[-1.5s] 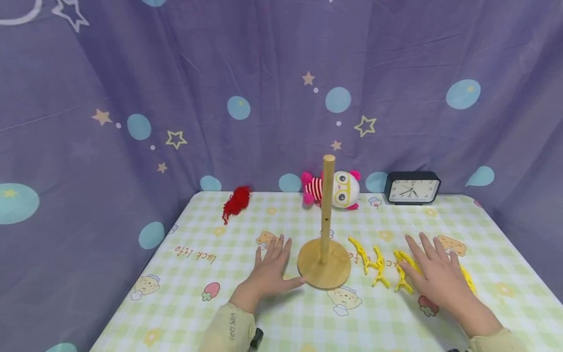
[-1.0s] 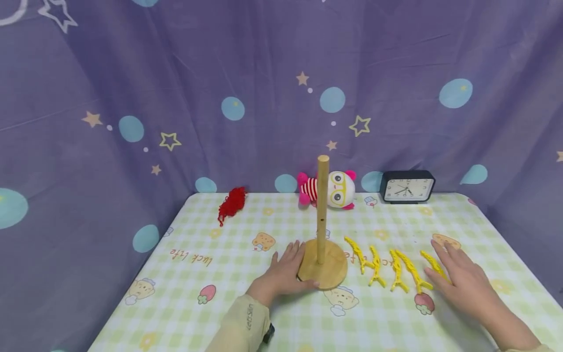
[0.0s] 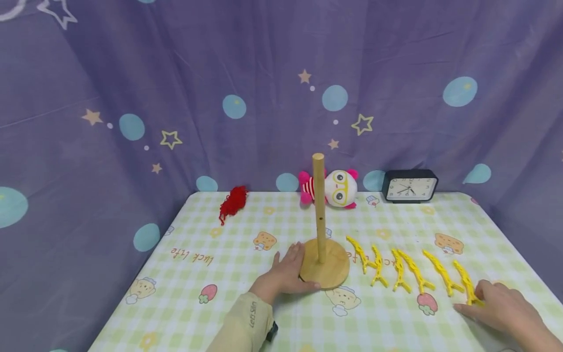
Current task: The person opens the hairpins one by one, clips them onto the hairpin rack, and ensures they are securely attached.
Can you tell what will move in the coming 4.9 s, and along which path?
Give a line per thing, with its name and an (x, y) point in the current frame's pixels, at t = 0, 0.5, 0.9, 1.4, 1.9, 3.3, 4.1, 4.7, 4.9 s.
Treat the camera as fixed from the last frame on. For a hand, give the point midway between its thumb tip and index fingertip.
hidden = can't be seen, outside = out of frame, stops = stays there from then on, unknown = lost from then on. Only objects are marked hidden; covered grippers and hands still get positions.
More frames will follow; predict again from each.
yellow hairpin: (465, 281) (471, 276) (465, 262) (429, 244) (401, 238) (353, 245) (331, 247) (327, 247) (326, 248)
right hand: (462, 308) (467, 298) (467, 274) (431, 254) (401, 247) (358, 249) (335, 250) stops

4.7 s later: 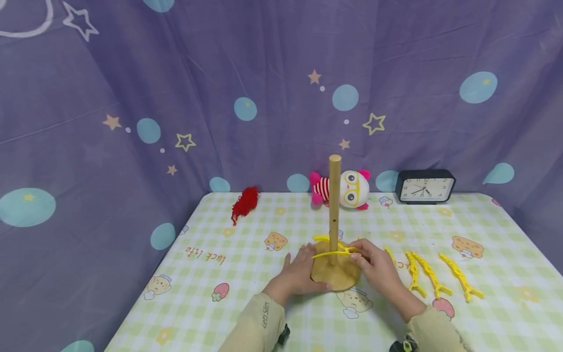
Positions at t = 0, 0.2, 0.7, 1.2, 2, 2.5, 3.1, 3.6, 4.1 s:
right hand: (343, 251) (344, 250) (350, 247) (374, 246) (426, 261) (447, 267) (457, 278) (456, 294) (456, 297)

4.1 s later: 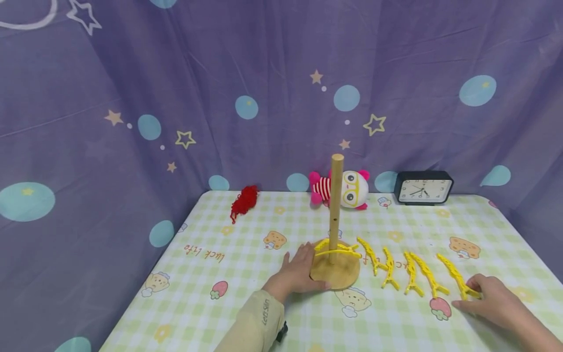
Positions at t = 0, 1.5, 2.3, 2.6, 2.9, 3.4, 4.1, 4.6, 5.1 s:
yellow hairpin: (457, 275) (458, 271) (447, 252) (434, 246) (418, 241) (394, 241) (367, 237) (349, 240) (341, 242)
right hand: (454, 296) (459, 286) (453, 260) (437, 258) (422, 253) (404, 247) (377, 238) (358, 239) (348, 242)

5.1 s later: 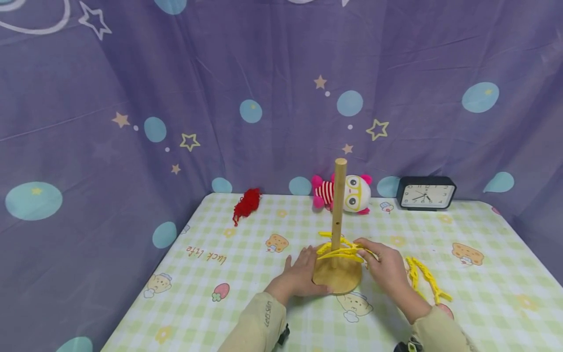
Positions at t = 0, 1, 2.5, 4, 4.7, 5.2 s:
yellow hairpin: (428, 278) (428, 278) (428, 278) (429, 277) (433, 267) (409, 250)
right hand: (350, 246) (365, 245) (429, 275) (428, 293) (431, 280) (410, 262)

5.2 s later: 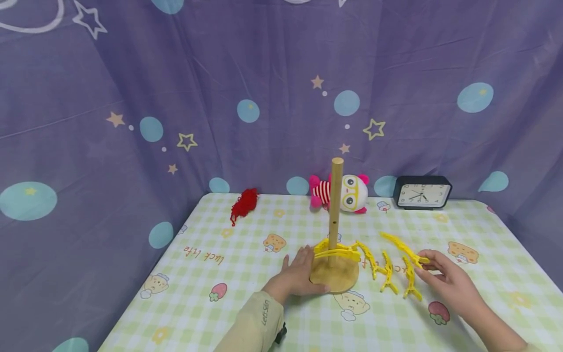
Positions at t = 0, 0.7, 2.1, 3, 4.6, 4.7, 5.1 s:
yellow hairpin: (406, 249) (378, 241) (341, 243) (338, 246) stops
right hand: (407, 261) (388, 245) (347, 242) (356, 244) (405, 273) (404, 277) (400, 289)

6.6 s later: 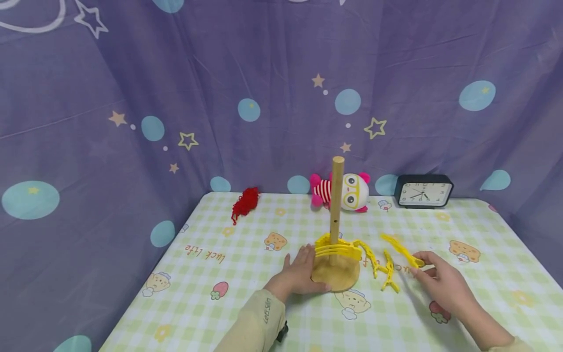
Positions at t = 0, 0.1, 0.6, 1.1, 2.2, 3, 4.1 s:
yellow hairpin: (403, 251) (401, 246) (393, 235) (380, 234) (342, 237) stops
right hand: (404, 262) (404, 259) (400, 245) (389, 240) (352, 237) (349, 240) (384, 273)

